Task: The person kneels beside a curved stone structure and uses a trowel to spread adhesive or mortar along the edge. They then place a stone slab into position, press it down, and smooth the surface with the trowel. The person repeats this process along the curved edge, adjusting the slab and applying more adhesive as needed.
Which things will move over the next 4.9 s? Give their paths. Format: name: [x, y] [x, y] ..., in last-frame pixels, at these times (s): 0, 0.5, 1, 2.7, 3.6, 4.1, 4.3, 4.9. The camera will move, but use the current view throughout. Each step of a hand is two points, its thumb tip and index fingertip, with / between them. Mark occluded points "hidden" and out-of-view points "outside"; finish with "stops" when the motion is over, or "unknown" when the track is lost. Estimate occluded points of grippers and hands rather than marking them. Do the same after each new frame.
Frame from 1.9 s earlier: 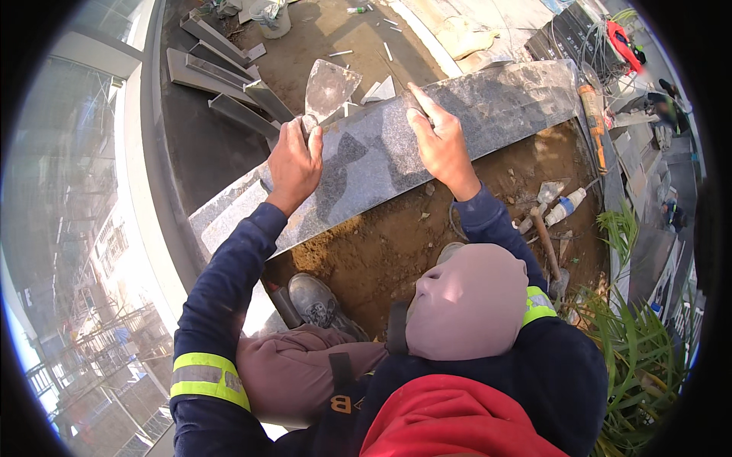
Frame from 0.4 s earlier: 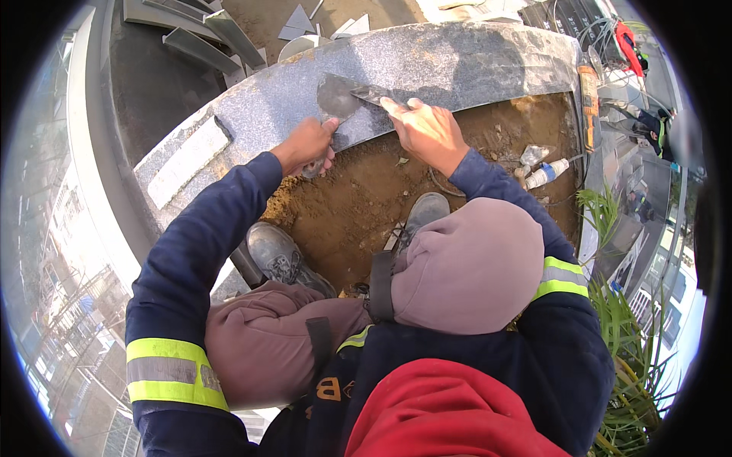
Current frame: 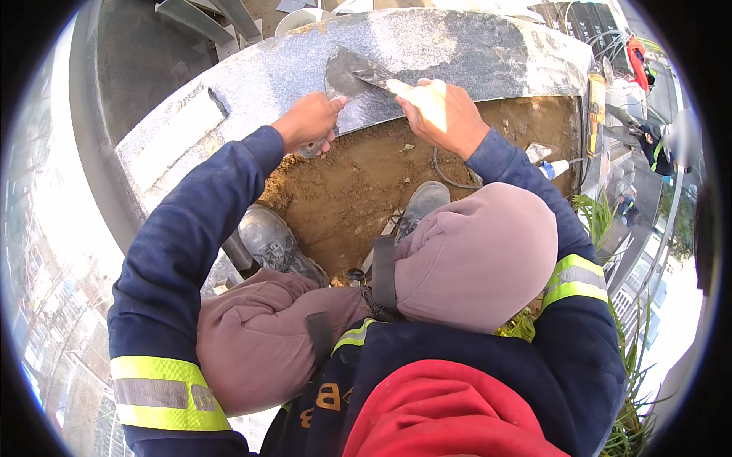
wide-blade metal scraper: [336, 96] [336, 95] [337, 91] [339, 94] [371, 48] [347, 30] [325, 15] [351, 4]
narrow metal putty knife: [384, 82] [384, 83] [379, 77] [392, 63] [462, 34] outside outside outside
left hand: [349, 100]/[332, 132] [346, 96]/[329, 133] [348, 97]/[330, 127] [346, 101]/[329, 133] [375, 63]/[358, 76] [344, 73]/[326, 40] [331, 43]/[320, 25] [348, 40]/[339, 35]
right hand: [404, 102]/[397, 89] [404, 98]/[395, 87] [411, 100]/[397, 81] [405, 88]/[400, 72] [458, 51]/[458, 28] [437, 29]/outside [451, 21]/[427, 14] [475, 7]/[442, 14]

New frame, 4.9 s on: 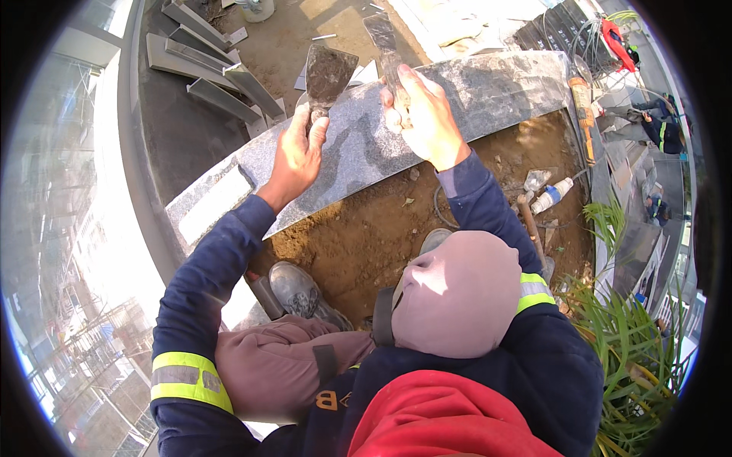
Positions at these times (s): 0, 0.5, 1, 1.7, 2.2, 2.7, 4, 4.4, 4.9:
wide-blade metal scraper: [324, 91] [339, 93] [341, 96] [330, 83] [309, 81] [281, 96] hidden hidden hidden
narrow metal putty knife: [388, 55] [373, 65] [375, 66] [357, 81] [332, 94] [375, 78] [376, 193] [282, 261] [258, 234]
left hand: [326, 120]/[322, 117] [336, 127]/[328, 116] [336, 128]/[329, 118] [324, 125]/[325, 81] [309, 111]/[307, 76] [290, 102]/[283, 77] [253, 101]/[245, 103] [261, 104]/[251, 102] [250, 92]/[247, 91]
right hand: [405, 66]/[386, 81] [376, 77]/[361, 93] [391, 72]/[366, 95] [359, 107]/[363, 73] [349, 136]/[341, 100] [371, 102]/[369, 79] [382, 195]/[396, 208] [294, 252]/[309, 250] [272, 245]/[282, 242]

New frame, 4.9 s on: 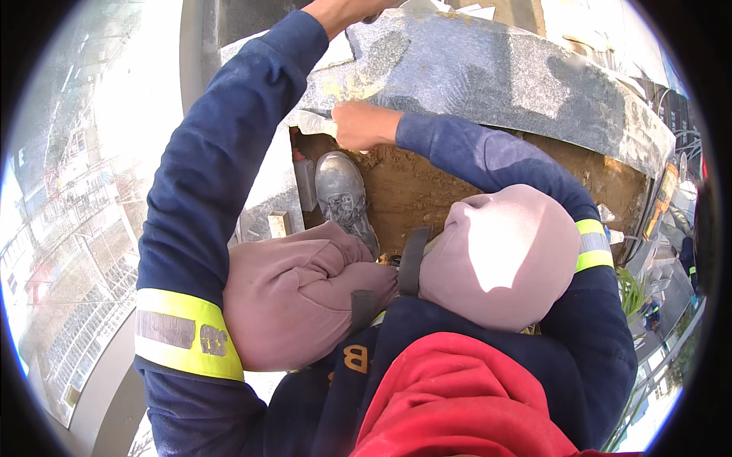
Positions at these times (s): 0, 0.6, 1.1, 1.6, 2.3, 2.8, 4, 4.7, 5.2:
wide-blade metal scraper: hidden outside [440, 4] outside [202, 19] [224, 6] [248, 10] [247, 17] [229, 34]
narrow metal putty knife: [326, 114] [559, 153] [591, 165] [609, 164] [600, 167] [637, 172] [655, 186] [655, 184] [647, 184]
left hand: outside [455, 18]/[439, 18] [443, 31]/[429, 31] [422, 16]/[408, 18] [225, 25]/[213, 49] [249, 20]/[231, 35] [273, 23]/[252, 46] [268, 34]/[249, 63] [251, 49]/[237, 77]
right hand: [340, 135]/[352, 134] [549, 177]/[562, 158] [579, 180]/[588, 169] [600, 176]/[606, 169] [597, 171]/[598, 168] [635, 173]/[635, 171] [655, 188]/[652, 188] [653, 186]/[649, 188] [647, 190]/[645, 186]

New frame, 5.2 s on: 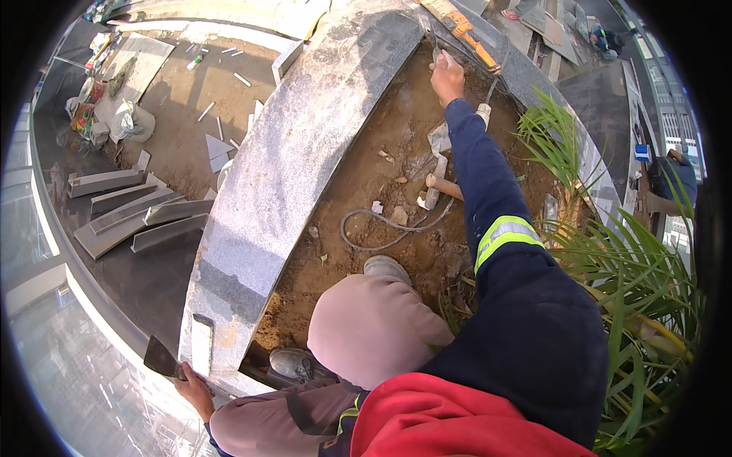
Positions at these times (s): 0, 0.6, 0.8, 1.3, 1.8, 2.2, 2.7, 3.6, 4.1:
wide-blade metal scraper: [169, 364] [169, 356] [170, 361] [168, 362] [170, 362] [168, 361] [166, 366] [169, 336] [169, 345]
narrow metal putty knife: [436, 49] [440, 52] [440, 66] [406, 117] [423, 70] [381, 114] [385, 148] [313, 190] [261, 265]
left hand: [182, 362]/[191, 374] [183, 354]/[193, 365] [183, 360]/[192, 370] [181, 360]/[191, 371] [183, 359]/[193, 369] [183, 360]/[193, 371] [181, 362]/[194, 374] [187, 343]/[190, 345] [184, 354]/[182, 348]
right hand: [440, 54]/[441, 51] [438, 59]/[438, 56] [440, 71]/[441, 66] [404, 133]/[405, 125] [418, 78]/[428, 71] [378, 128]/[388, 116] [381, 168]/[393, 147] [325, 199]/[327, 213] [297, 271]/[259, 267]

